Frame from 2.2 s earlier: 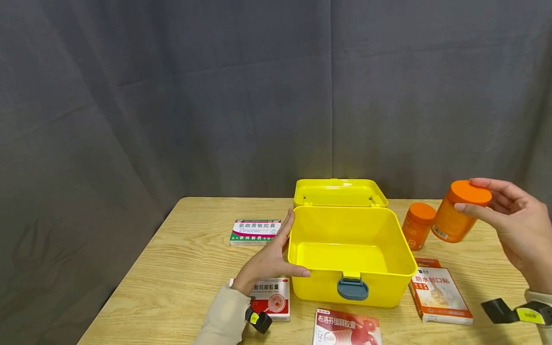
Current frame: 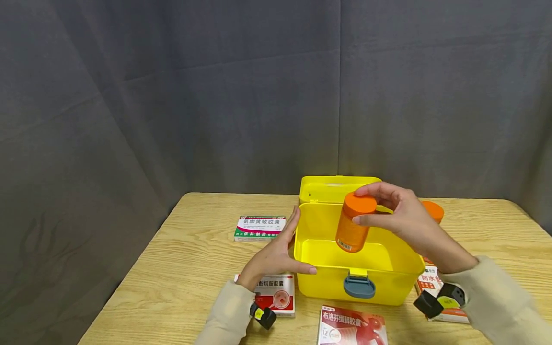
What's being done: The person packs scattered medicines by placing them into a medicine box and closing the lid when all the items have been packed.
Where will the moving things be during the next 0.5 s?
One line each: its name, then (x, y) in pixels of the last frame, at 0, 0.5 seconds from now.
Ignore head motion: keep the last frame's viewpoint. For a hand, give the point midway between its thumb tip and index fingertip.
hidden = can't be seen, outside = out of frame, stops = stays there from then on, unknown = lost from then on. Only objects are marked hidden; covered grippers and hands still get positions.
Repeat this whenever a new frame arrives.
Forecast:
small orange medicine bottle: (354, 222) (341, 222)
right hand: (351, 205) (337, 206)

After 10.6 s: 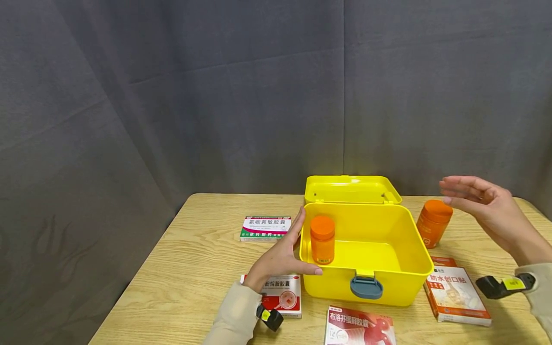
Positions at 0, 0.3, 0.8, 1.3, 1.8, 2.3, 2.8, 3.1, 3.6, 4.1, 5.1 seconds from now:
large orange medicine bottle with white logo: (433, 224) (433, 224) (433, 224) (433, 224) (433, 224) (433, 224) (433, 224) (433, 224) (435, 223) (438, 222) (447, 218)
right hand: (435, 191) (436, 196) (437, 201) (434, 206) (427, 208) (425, 210) (424, 210) (425, 210) (429, 208) (431, 206) (440, 204)

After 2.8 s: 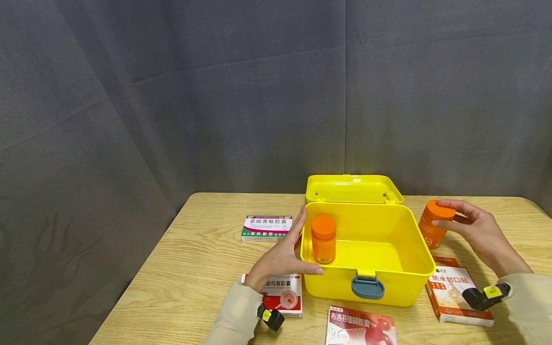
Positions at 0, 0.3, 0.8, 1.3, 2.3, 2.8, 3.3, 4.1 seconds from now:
large orange medicine bottle with white logo: (435, 224) (435, 224) (437, 223) (441, 222) (450, 219) (452, 218) (452, 216) (452, 212)
right hand: (426, 210) (427, 210) (431, 208) (433, 206) (442, 204) (444, 202) (445, 199) (446, 194)

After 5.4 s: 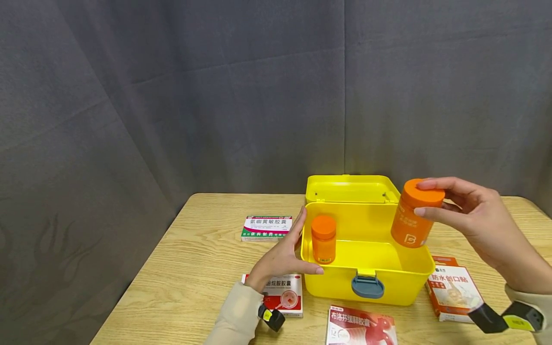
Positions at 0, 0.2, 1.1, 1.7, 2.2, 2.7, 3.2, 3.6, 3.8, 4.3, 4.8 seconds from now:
large orange medicine bottle with white logo: (417, 214) (411, 216) (393, 222) (382, 227) (373, 232) (361, 235) (350, 238) (343, 240) (338, 242) (332, 244) (330, 247)
right hand: (411, 197) (405, 200) (387, 205) (376, 208) (367, 212) (356, 217) (346, 222) (337, 225) (333, 227) (327, 231) (326, 235)

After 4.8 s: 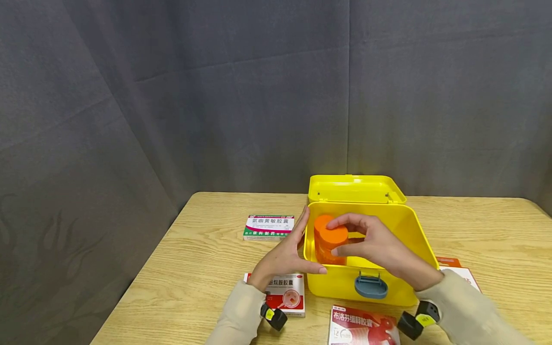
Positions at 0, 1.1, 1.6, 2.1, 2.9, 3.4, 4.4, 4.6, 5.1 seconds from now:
large orange medicine bottle with white logo: (333, 247) (329, 253) stops
right hand: (328, 235) (325, 247) (324, 251) (322, 251) (322, 252) (323, 251) (335, 228) (338, 230) (354, 236)

